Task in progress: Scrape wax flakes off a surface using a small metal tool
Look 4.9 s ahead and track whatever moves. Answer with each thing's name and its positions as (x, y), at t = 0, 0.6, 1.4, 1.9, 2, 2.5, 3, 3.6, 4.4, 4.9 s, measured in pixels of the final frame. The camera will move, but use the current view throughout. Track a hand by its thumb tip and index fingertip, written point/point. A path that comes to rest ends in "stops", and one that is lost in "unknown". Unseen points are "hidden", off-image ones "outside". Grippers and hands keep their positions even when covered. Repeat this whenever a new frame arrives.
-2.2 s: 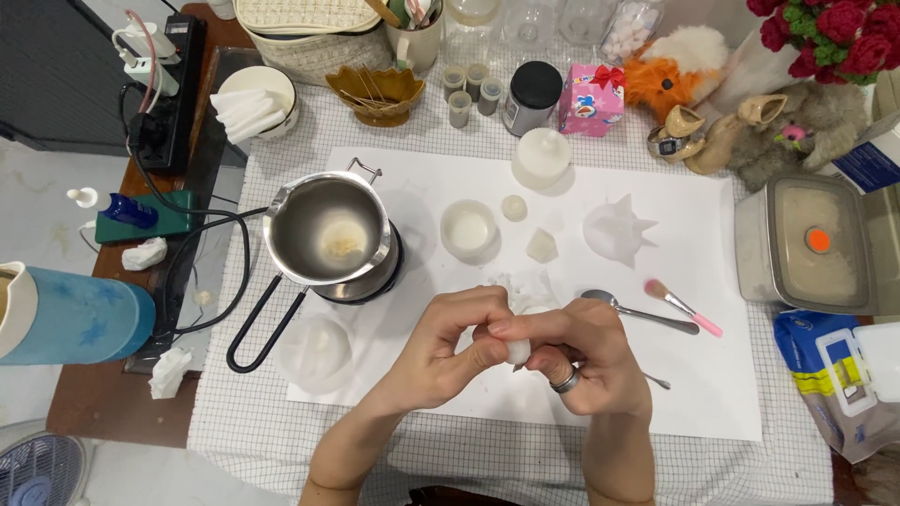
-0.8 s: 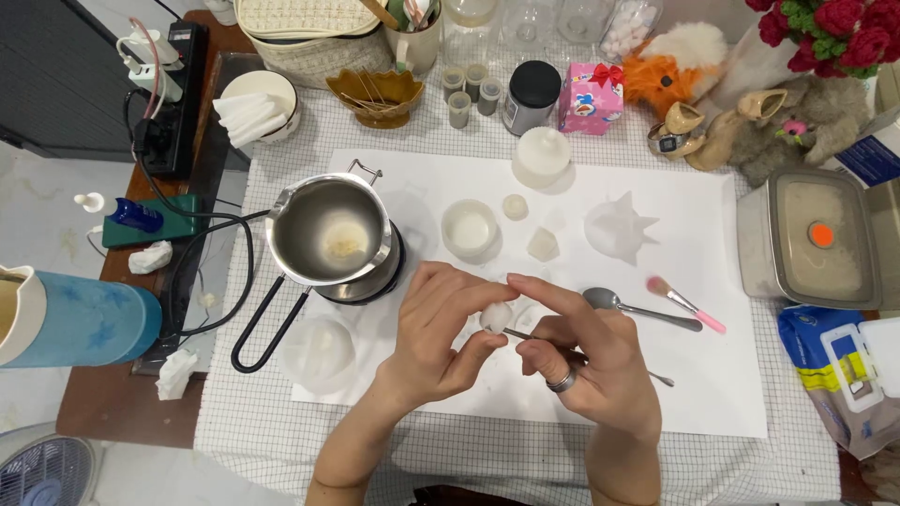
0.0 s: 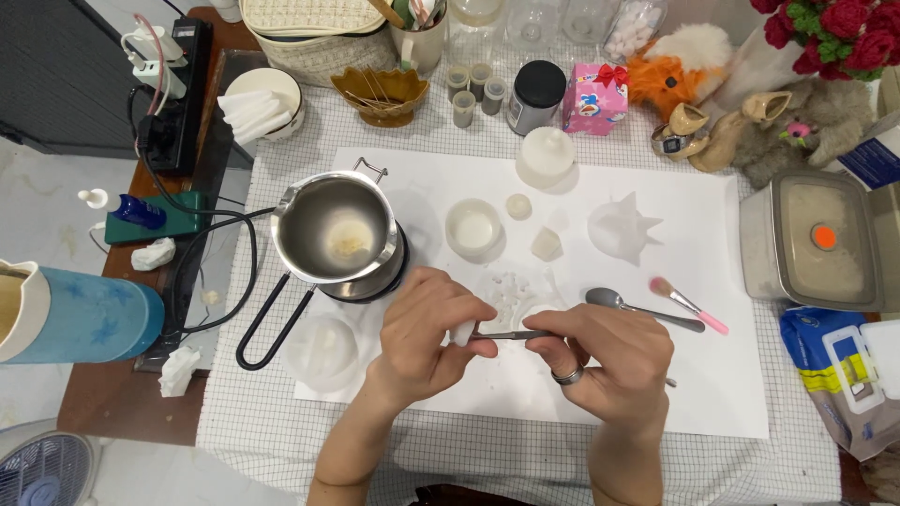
small white wax piece: (463, 332) (453, 332) (495, 318) (484, 308) (487, 314) (464, 321) (439, 311) (437, 320) (501, 302) (475, 289)
small metal scraping spatula: (515, 335) (511, 328) (542, 318) (545, 316) (542, 319) (516, 320) (500, 312) (505, 307) (584, 294) (538, 323)
left hand: (494, 344)/(487, 315) (479, 326)/(480, 322) (512, 323)/(506, 323) (515, 331)/(506, 309) (521, 335)/(504, 315) (490, 324)/(483, 308) (470, 312)/(467, 292) (472, 300)/(461, 314) (530, 304)/(530, 297) (484, 292)/(509, 274)
right hand: (536, 338)/(533, 324) (535, 325)/(531, 322) (574, 310)/(573, 318) (578, 314)/(577, 317) (573, 318)/(571, 314) (540, 319)/(535, 322) (522, 317)/(518, 321) (529, 317)/(533, 316) (616, 303)/(620, 303) (568, 332)/(564, 331)

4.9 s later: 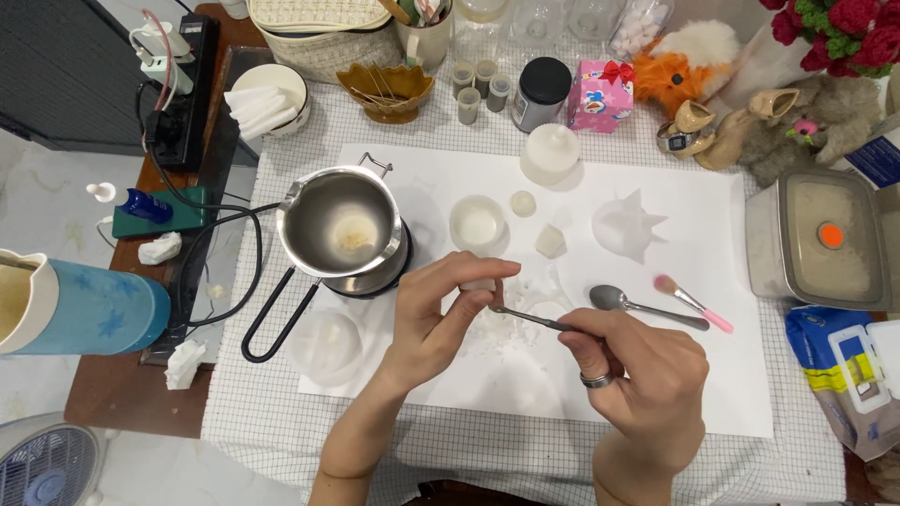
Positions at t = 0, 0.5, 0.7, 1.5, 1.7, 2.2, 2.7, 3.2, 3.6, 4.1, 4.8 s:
small white wax piece: (478, 285) (473, 288) (469, 294) (462, 311) (464, 313) (471, 310) (469, 312) (457, 319) (450, 310) (453, 299) (467, 285)
small metal scraping spatula: (541, 320) (520, 313) (511, 316) (504, 327) (506, 325) (517, 321) (518, 320) (517, 318) (514, 312) (520, 308) (559, 305)
left hand: (487, 288)/(512, 271) (478, 306)/(506, 273) (496, 309)/(490, 293) (486, 323)/(481, 309) (490, 320)/(485, 314) (504, 316)/(504, 295) (497, 317)/(499, 302) (487, 313)/(491, 307) (478, 301)/(487, 293) (477, 286)/(488, 306) (461, 288)/(479, 263)
right hand: (571, 329)/(567, 328) (548, 327)/(545, 317) (533, 326)/(523, 313) (519, 331)/(512, 334) (528, 328)/(514, 327) (536, 325)/(526, 315) (545, 320)/(537, 319) (539, 316)/(532, 316) (533, 312)/(526, 307) (545, 310)/(542, 300) (588, 314)/(575, 308)

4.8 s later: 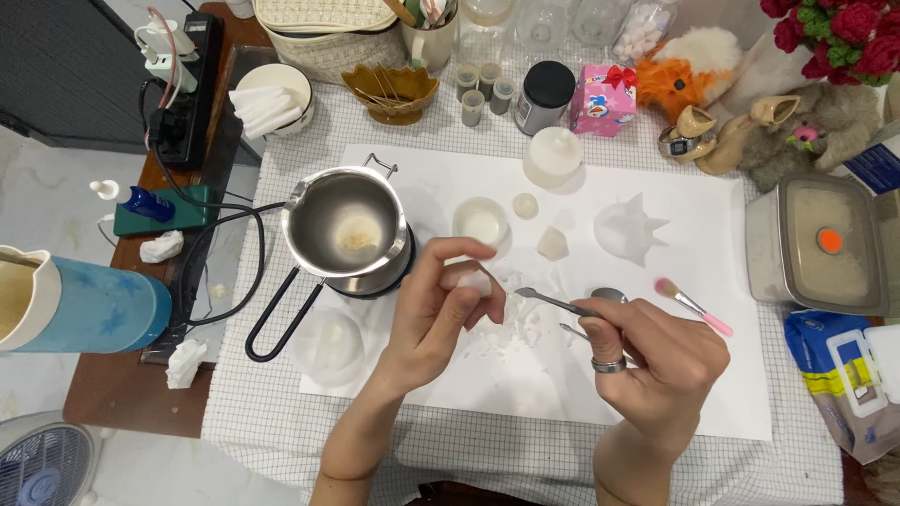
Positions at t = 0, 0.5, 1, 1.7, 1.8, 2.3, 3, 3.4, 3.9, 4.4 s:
small white wax piece: (474, 284) (484, 305) (482, 321) (487, 303) (492, 305) (490, 314) (539, 340) (598, 332) (598, 338) (597, 331)
small metal scraping spatula: (565, 305) (538, 321) (535, 335) (547, 315) (548, 315) (537, 322) (590, 339) (655, 340) stops
left hand: (469, 287)/(486, 262) (518, 363)/(502, 312) (529, 340)/(494, 324) (491, 309)/(483, 264) (501, 319)/(489, 294) (477, 304)/(501, 310) (463, 361)/(464, 283) (431, 375)/(450, 340) (453, 377)/(455, 335) (456, 368)/(463, 338)
right hand: (594, 314)/(580, 308) (568, 320)/(556, 319) (556, 330)/(551, 333) (569, 317)/(564, 317) (573, 317)/(567, 316) (552, 311)/(547, 320) (609, 345)/(588, 318) (678, 329)/(649, 313) (686, 326)/(661, 323) (693, 351)/(655, 320)

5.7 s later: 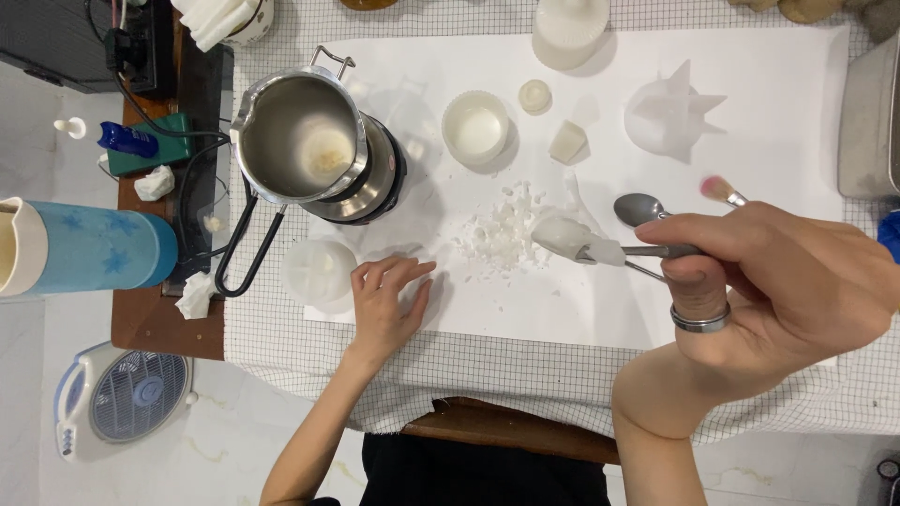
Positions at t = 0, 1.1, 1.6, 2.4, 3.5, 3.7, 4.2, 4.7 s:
small white wax piece: (571, 239) (483, 201) (474, 231) (462, 246) (455, 269) (429, 245) (426, 198) (460, 213)
small metal scraping spatula: (650, 252) (542, 211) (535, 229) (501, 255) (531, 224) (536, 219) (546, 211) (500, 240)
left hand: (424, 276)/(418, 263) (443, 429)/(418, 403) (505, 244)/(464, 189) (455, 267)/(445, 218) (438, 297)/(495, 240) (415, 270)/(471, 214) (415, 215)/(463, 163) (459, 232)/(455, 179)
right hand: (686, 261)/(660, 221) (565, 215)/(579, 220) (579, 230)/(544, 225) (510, 255)/(491, 217) (512, 246)/(482, 244) (565, 234)/(549, 177) (570, 213)/(531, 181) (511, 240)/(499, 190)

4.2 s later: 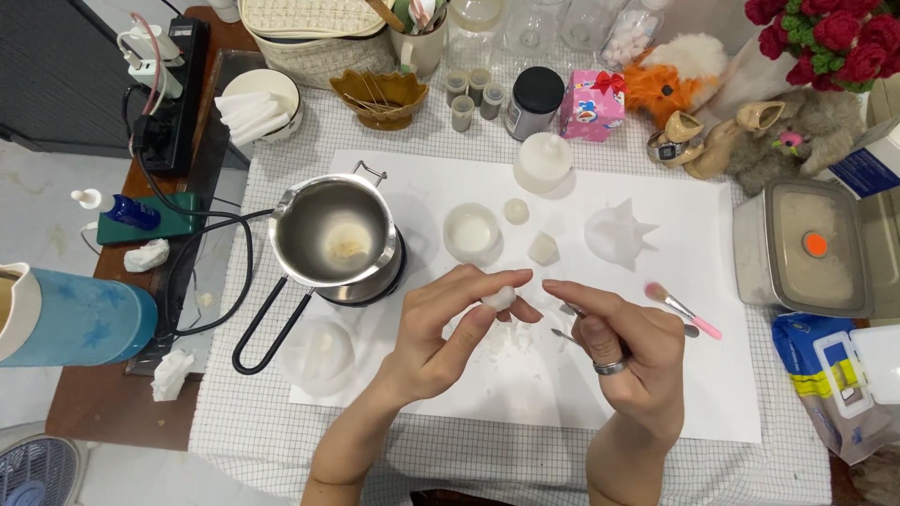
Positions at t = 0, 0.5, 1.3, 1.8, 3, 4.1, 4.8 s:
small white wax piece: (498, 298) (511, 309) (512, 318) (503, 319) (494, 326) (502, 320) (490, 301)
small metal scraping spatula: (572, 311) (537, 332) (534, 338) (518, 335) (510, 338) (518, 331) (518, 321)
left hand: (492, 310)/(525, 274) (516, 324)/(517, 284) (514, 335)/(510, 299) (517, 337)/(495, 305) (549, 369)/(516, 301) (505, 328)/(516, 308) (491, 301)/(501, 279)
right hand: (593, 313)/(557, 286) (546, 332)/(536, 292) (543, 340)/(532, 299) (548, 331)/(517, 310) (560, 346)/(512, 317) (534, 335)/(529, 335) (533, 331)/(524, 321)

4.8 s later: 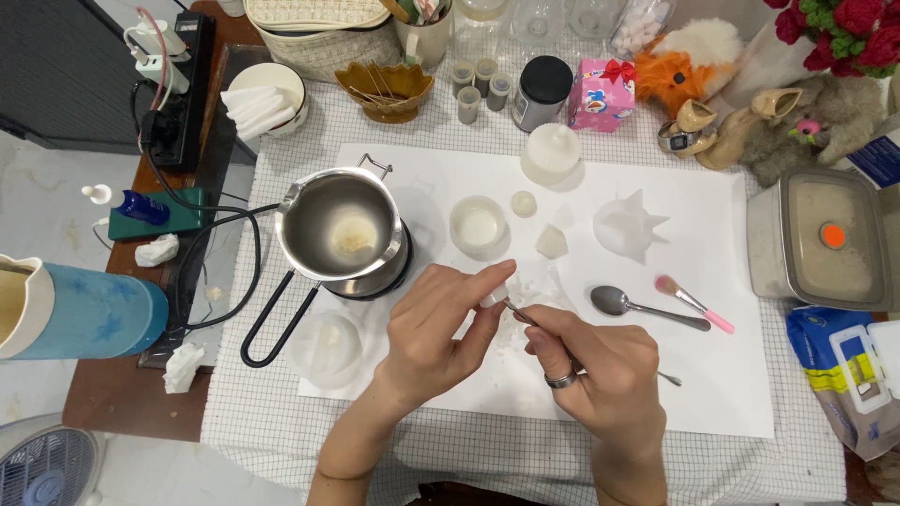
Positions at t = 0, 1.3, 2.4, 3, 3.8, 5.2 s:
small white wax piece: (494, 295) (512, 289) (506, 333) (507, 328) (507, 322) (523, 308)
left hand: (494, 295)/(505, 272) (505, 292)/(520, 272) (529, 326)/(533, 317) (514, 313)/(527, 306) (517, 314)/(532, 297) (532, 322)/(544, 302)
right hand: (537, 325)/(528, 315) (567, 311)/(532, 298) (522, 321)/(522, 339) (519, 312)/(511, 324) (518, 301)/(511, 320) (562, 315)/(535, 293)

